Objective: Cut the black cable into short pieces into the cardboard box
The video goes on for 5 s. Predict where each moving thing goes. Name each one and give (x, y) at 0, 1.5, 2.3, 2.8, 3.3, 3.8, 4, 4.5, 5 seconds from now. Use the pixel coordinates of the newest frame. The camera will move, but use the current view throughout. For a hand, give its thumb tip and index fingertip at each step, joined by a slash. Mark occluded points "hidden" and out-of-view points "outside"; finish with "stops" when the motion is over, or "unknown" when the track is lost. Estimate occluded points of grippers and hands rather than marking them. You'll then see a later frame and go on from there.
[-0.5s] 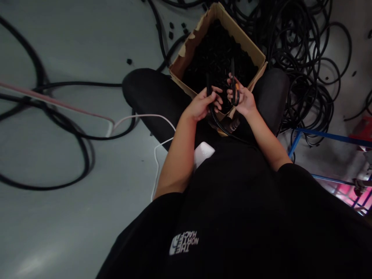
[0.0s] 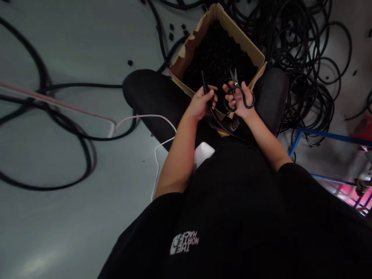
black scissors with orange trim: (237, 90) (231, 101) (230, 101) (232, 103) (234, 103) (235, 103) (235, 99) (232, 102) (232, 102)
long black cable: (206, 88) (217, 97) (218, 99) (221, 101) (221, 99) (217, 98) (212, 96) (217, 99) (219, 99)
left hand: (216, 84)/(215, 90) (226, 97)/(220, 97) (228, 96)/(225, 96) (227, 95)/(224, 102) (227, 96)/(220, 105) (224, 89)/(221, 98) (220, 84)/(221, 92) (232, 97)/(219, 96) (229, 92)/(222, 94)
right hand: (235, 79)/(230, 84) (219, 109)/(225, 104) (219, 110)/(224, 104) (222, 112)/(226, 107) (222, 113)/(227, 109) (221, 111)/(224, 109) (221, 105)/(221, 103) (215, 108)/(220, 107) (219, 112)/(223, 106)

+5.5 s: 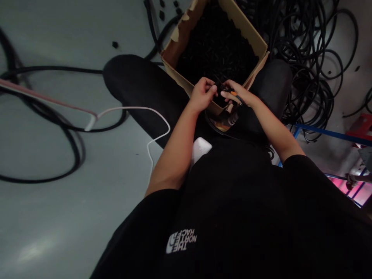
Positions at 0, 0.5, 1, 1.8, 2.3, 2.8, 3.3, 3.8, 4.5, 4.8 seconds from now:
long black cable: (216, 87) (215, 87) (218, 89) (206, 83) (213, 88) (219, 92) (220, 93) (218, 93) (208, 87) (214, 89)
left hand: (225, 81)/(218, 83) (227, 81)/(219, 86) (228, 83)/(219, 90) (221, 78)/(212, 79) (225, 87)/(214, 86) (227, 86)/(218, 88) (226, 89)/(216, 92) (229, 90)/(217, 90) (223, 85)/(213, 82) (224, 83)/(218, 85)
right hand: (214, 92)/(219, 89) (218, 97)/(226, 93) (217, 98)/(224, 96) (219, 98)/(223, 95) (217, 95)/(224, 95) (222, 99)/(226, 97) (224, 102)/(227, 100) (222, 102)/(225, 101) (222, 98)/(225, 97) (218, 95)/(221, 92)

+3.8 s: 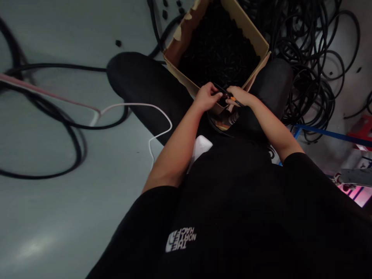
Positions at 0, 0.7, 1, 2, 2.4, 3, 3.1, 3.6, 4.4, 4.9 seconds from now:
long black cable: (219, 92) (209, 86) (215, 88) (204, 82) (204, 82) (210, 83) (214, 86) (216, 89) (212, 87) (210, 88)
left hand: (230, 89)/(217, 90) (224, 85)/(214, 81) (225, 83)/(219, 84) (209, 69)/(204, 73) (201, 63)/(206, 64) (217, 75)/(211, 80) (223, 79)/(214, 83) (224, 80)/(213, 84) (219, 80)/(207, 87) (212, 68)/(214, 77)
right hand: (223, 101)/(226, 100) (222, 97)/(225, 97) (219, 94)/(222, 92) (214, 101)/(220, 98) (216, 91)/(222, 92) (215, 96)/(220, 94) (216, 97)/(222, 95) (217, 98)/(223, 98) (228, 101)/(228, 101) (217, 97)/(222, 96)

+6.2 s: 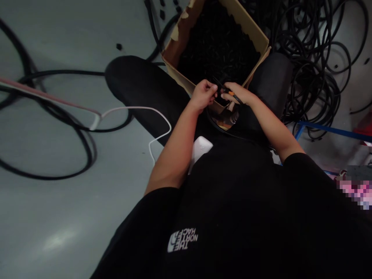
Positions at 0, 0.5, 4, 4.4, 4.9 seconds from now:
long black cable: (217, 86) hidden (219, 90) (208, 85) (216, 91)
right hand: (215, 95)/(221, 94) (217, 95)/(223, 96) (221, 99)/(225, 96) (225, 98)/(226, 95) (219, 99)/(224, 96)

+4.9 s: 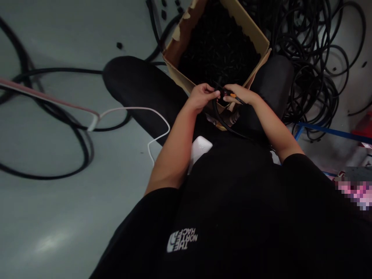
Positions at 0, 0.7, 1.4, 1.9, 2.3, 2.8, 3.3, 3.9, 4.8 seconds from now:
black scissors with orange trim: (230, 93) (230, 91) (232, 92) (232, 99) (231, 98) (230, 102) (231, 91) (229, 101) (234, 88)
long black cable: (216, 91) (218, 87) (208, 86) (201, 81) (205, 79) (198, 82) (205, 84) (193, 82) (214, 82)
left hand: (228, 91)/(212, 89) (225, 84)/(212, 88) (213, 76)/(210, 85) (201, 62)/(200, 77) (212, 69)/(205, 74) (193, 64)/(187, 73) (202, 66)/(207, 71) (193, 57)/(198, 70) (221, 80)/(210, 85)
right hand: (219, 100)/(224, 96) (219, 95)/(222, 94) (223, 98)/(222, 93) (217, 104)/(223, 104) (218, 106)/(224, 104) (220, 111)/(224, 108) (218, 96)/(221, 93) (218, 110)/(222, 107) (224, 93)/(225, 89)

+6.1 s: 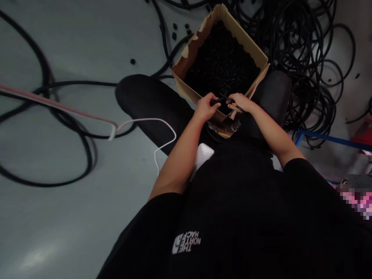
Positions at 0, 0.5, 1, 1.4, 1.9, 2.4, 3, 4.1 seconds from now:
long black cable: (216, 102) (212, 93) (212, 95) (214, 94) (216, 97) (219, 98) (213, 97) (218, 96)
left hand: (227, 102)/(215, 100) (218, 87)/(212, 93) (224, 94)/(214, 95) (218, 90)/(215, 96) (225, 97)/(215, 96) (221, 103)/(215, 100) (223, 97)/(215, 95) (222, 96)/(214, 100)

